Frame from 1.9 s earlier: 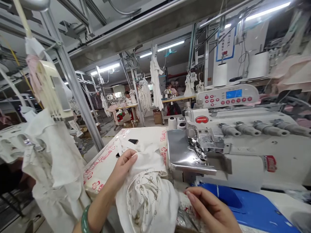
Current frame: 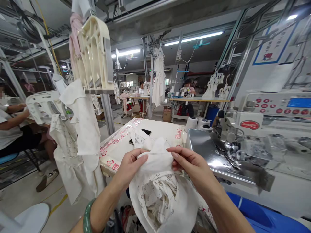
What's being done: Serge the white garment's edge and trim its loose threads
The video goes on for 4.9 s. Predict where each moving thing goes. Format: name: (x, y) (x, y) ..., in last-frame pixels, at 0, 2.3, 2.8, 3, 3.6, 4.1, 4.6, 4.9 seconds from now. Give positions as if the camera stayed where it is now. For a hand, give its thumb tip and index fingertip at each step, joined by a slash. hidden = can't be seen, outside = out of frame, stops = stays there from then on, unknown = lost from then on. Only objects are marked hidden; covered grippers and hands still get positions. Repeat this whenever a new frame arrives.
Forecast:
white garment with patterned lining: (160, 188) hidden (147, 160) (146, 159) (146, 161) stops

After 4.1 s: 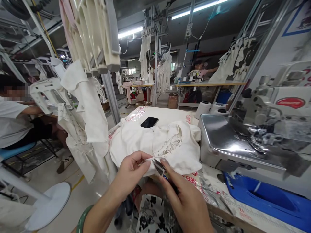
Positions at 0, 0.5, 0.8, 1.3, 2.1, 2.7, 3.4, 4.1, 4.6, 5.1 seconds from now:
thread snips: (163, 173) (161, 171) (168, 172) (165, 174) (182, 176) (173, 194) (171, 196) (183, 191) (195, 161) (182, 175)
left hand: (156, 160)/(155, 160) (154, 160)/(154, 166) (153, 160)/(154, 163) (154, 159)/(155, 163) (144, 165)/(148, 165) (133, 169)/(134, 171) (134, 162)/(140, 156) (148, 168)/(156, 166) (164, 159)/(163, 162) (166, 156)/(165, 160)
right hand: (164, 177)/(160, 160) (162, 176)/(159, 159) (166, 176)/(160, 160) (166, 179)/(160, 161) (170, 172)/(171, 166) (185, 194)/(174, 176) (179, 186)/(169, 178) (180, 182)/(174, 177) (185, 157)/(185, 157) (185, 176)/(180, 160)

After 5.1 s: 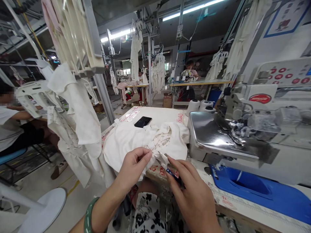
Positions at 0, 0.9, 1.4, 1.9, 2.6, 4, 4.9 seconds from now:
thread snips: (169, 170) (169, 168) (166, 169) (166, 169) (164, 170) (183, 172) (173, 166)
left hand: (154, 153)/(154, 158) (151, 156)/(152, 158) (150, 155)/(152, 157) (150, 155)/(152, 157) (154, 162)/(153, 164) (153, 170)/(152, 169) (137, 155)/(139, 152)
right hand: (172, 171)/(167, 156) (170, 168)/(165, 159) (170, 172)/(164, 160) (169, 172)/(163, 159) (165, 171)/(165, 161) (184, 170)/(179, 170) (162, 164)/(158, 164)

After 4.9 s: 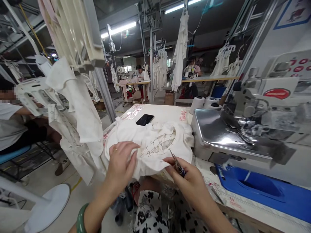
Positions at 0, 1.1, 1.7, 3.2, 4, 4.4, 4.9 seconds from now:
thread snips: (178, 166) (170, 172) (171, 173) (169, 174) (172, 176) (168, 174) (168, 173)
left hand: (140, 155)/(142, 151) (156, 156)/(156, 159) (155, 156)/(155, 159) (159, 162)/(156, 162) (152, 156)/(149, 163) stops
right hand: (166, 164)/(162, 163) (174, 177)/(170, 162) (174, 178)/(169, 163) (167, 177)/(166, 166) (171, 180)/(170, 168) (169, 180)/(167, 167) (169, 180)/(167, 167)

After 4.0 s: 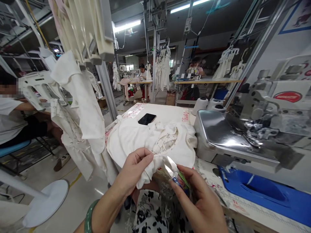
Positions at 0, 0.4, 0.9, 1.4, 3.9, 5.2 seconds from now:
white garment with patterned lining: (152, 146) (152, 146) (151, 146) (151, 146) (153, 144) (155, 152)
thread snips: (176, 175) (172, 174) (172, 173) (172, 169) hidden (247, 219)
left hand: (156, 154)/(153, 162) (159, 155)/(156, 162) (157, 155)/(154, 163) (163, 163)/(161, 165) (155, 166)/(154, 165) (141, 170)/(140, 171)
right hand: (175, 180)/(174, 168) (172, 179)/(170, 166) (173, 179)/(170, 166) (173, 174)/(171, 161) unknown

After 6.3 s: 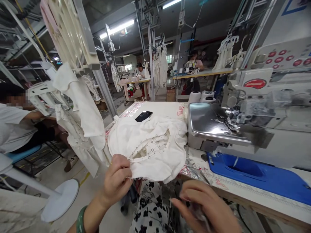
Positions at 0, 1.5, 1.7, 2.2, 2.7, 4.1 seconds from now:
thread snips: (197, 210) (170, 171) (165, 179) (175, 176) hidden (178, 192)
left hand: (129, 169)/(133, 178) (124, 166)/(130, 166) (125, 166)/(131, 168) (129, 171)/(141, 167) (135, 172)/(142, 174) (142, 174)/(148, 178)
right hand: (178, 196)/(180, 198) (149, 172)/(150, 162) (161, 171)/(155, 170) (169, 166)/(162, 164) (171, 167)/(163, 169) (175, 179)/(170, 180)

